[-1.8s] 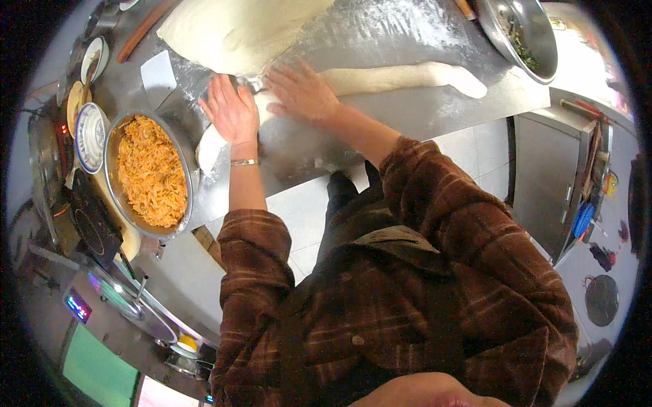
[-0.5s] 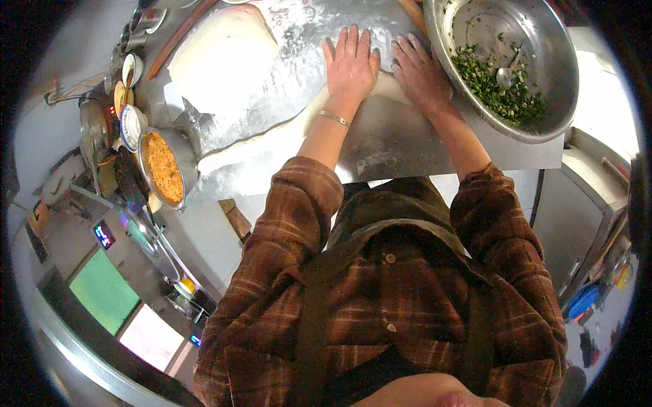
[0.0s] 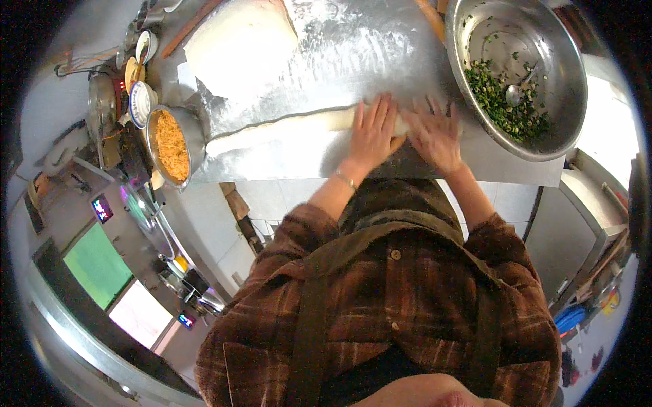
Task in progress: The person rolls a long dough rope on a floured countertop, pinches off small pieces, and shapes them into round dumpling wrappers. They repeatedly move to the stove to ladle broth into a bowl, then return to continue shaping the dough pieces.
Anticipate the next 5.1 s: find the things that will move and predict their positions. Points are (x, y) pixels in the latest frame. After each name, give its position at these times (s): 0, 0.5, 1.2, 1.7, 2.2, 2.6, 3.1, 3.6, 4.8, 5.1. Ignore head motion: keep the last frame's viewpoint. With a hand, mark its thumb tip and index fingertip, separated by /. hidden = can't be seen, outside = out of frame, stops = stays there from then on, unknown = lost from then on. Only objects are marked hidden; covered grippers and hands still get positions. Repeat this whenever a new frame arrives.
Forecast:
long dough rope: (331, 120) (321, 118) (328, 121) (329, 124) (317, 124) (314, 121) (310, 124) (312, 124) (303, 125) (301, 124)
small dough piece: hidden hidden hidden hidden hidden (381, 45) (303, 60) stops
left hand: (403, 138)/(392, 104) (399, 153)/(401, 125) (430, 153)/(443, 113) (453, 145)/(462, 105) (437, 130)/(439, 118) (423, 132)/(425, 119) (425, 142)/(425, 106) (429, 120)/(430, 103) (414, 123)/(409, 79) (411, 109)/(409, 86)
right hand: (414, 133)/(408, 111) (428, 138)/(423, 118) (441, 145)/(448, 130) (443, 133)/(455, 120) (436, 128)/(441, 123) (381, 59)/(383, 29) (426, 124)/(437, 107) (422, 121)/(430, 112) (404, 107)/(415, 94) (397, 91)/(398, 87)

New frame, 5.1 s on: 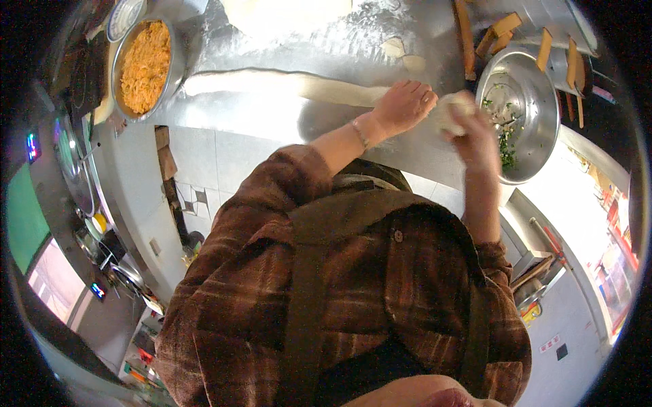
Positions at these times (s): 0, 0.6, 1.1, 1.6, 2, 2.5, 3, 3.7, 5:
long dough rope: (311, 86) (305, 85) (309, 85) (298, 83) (288, 83) (273, 84) (271, 86) (271, 93) hidden
small dough piece: (453, 112) (414, 64) (414, 64) (414, 64) (414, 64) (414, 64) (414, 64) hidden hidden
small dough piece: hidden hidden hidden (438, 36) (362, 64) (364, 66) (322, 70) (359, 30) hidden
left hand: (420, 112)/(430, 94) (402, 103)/(400, 85) (415, 112)/(424, 85) (400, 108)/(414, 92) (350, 87)/(369, 68) (309, 83)/(323, 61) (312, 79)/(316, 64) (320, 79)/(318, 46) (161, 252)/(157, 249)
right hand: (455, 100)/(446, 96) (403, 100)/(408, 83) (410, 98)/(414, 93) (442, 45)/(448, 21) (397, 78)/(393, 64) (367, 62)/(372, 57) (328, 64)/(323, 47) (372, 30)/(367, 15) (120, 158)/(112, 155)

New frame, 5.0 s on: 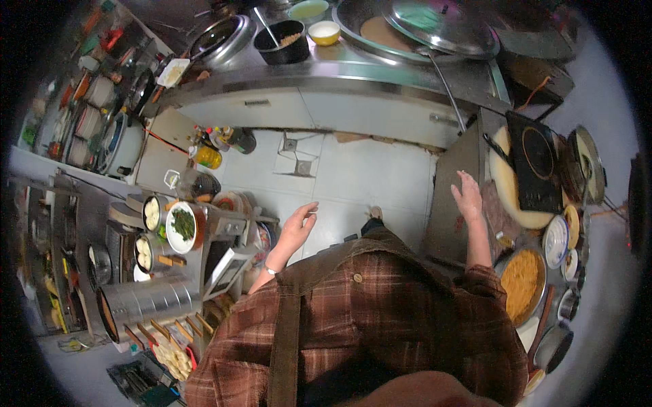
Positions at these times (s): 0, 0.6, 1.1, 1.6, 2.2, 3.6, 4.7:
long-handled metal ladle: (443, 85) (439, 74) (411, 46) (399, 39) (409, 40) (380, 25) (391, 35)
left hand: (314, 217)/(316, 203) (294, 121)/(295, 113) (298, 62)/(300, 60) (289, 80)/(290, 79) (287, 62)/(286, 67) (282, 64)/(286, 68) (289, 70)/(291, 74)
right hand: (453, 188)/(459, 174) (453, 125)/(458, 117) (422, 76)/(427, 75) (400, 55)/(403, 56) (412, 59)/(420, 61) (393, 59)/(397, 59) (396, 54)/(399, 55)

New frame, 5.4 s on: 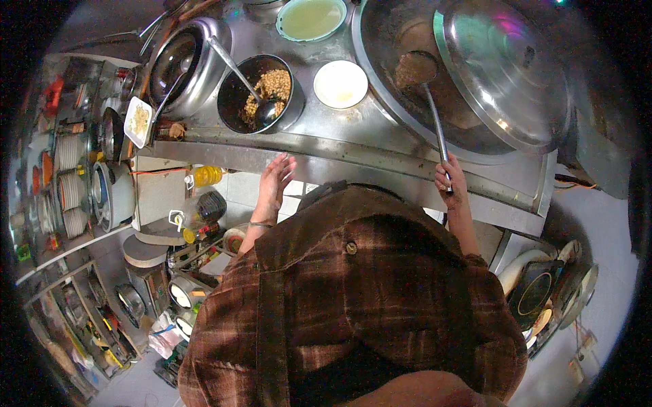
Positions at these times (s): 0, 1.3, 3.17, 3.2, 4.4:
long-handled metal ladle: (434, 114) (450, 109) (399, 121) (396, 122) (437, 138)
left hand: (280, 161)/(285, 155) (285, 169)/(288, 164) (289, 171)/(292, 163) (289, 171)/(292, 163) (294, 167)/(298, 161)
right hand: (444, 161)/(442, 149) (456, 125)/(456, 128) (447, 187)/(439, 165) (443, 190)/(436, 167) (465, 198)/(456, 195)

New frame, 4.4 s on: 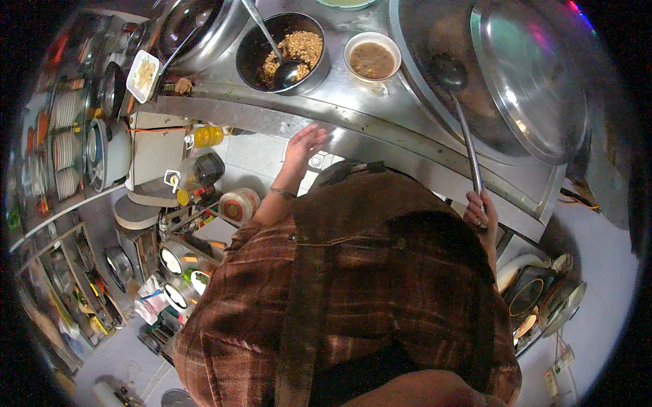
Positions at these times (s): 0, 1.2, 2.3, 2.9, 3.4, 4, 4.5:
long-handled metal ladle: (465, 127) (472, 119) (434, 110) (431, 107) (437, 106) (486, 128) (472, 111)
left hand: (312, 132)/(316, 127) (308, 131)/(312, 127) (298, 138)/(303, 131) (295, 139)/(299, 133) (302, 134)/(305, 129) stops
right hand: (483, 191)/(475, 186) (486, 158)/(484, 155) (464, 183)/(459, 161) (444, 184)/(452, 158) (471, 183)/(463, 164) (488, 143)/(486, 146) (481, 131)/(479, 134)

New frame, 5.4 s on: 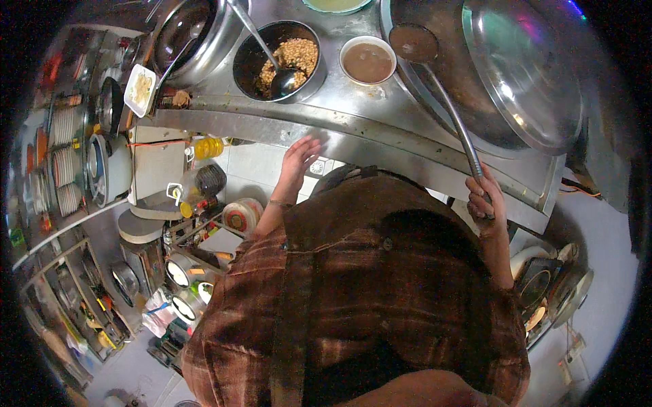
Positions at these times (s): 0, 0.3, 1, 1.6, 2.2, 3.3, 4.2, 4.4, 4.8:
long-handled metal ladle: (452, 110) (429, 110) (426, 104) (440, 104) (482, 108) (460, 133) stops
right hand: (483, 176)/(476, 157) (464, 178)/(458, 157) (445, 180)/(449, 153) (473, 178)/(465, 155) (481, 182)/(492, 162) (455, 208)/(468, 189) (452, 203)/(457, 198) stops

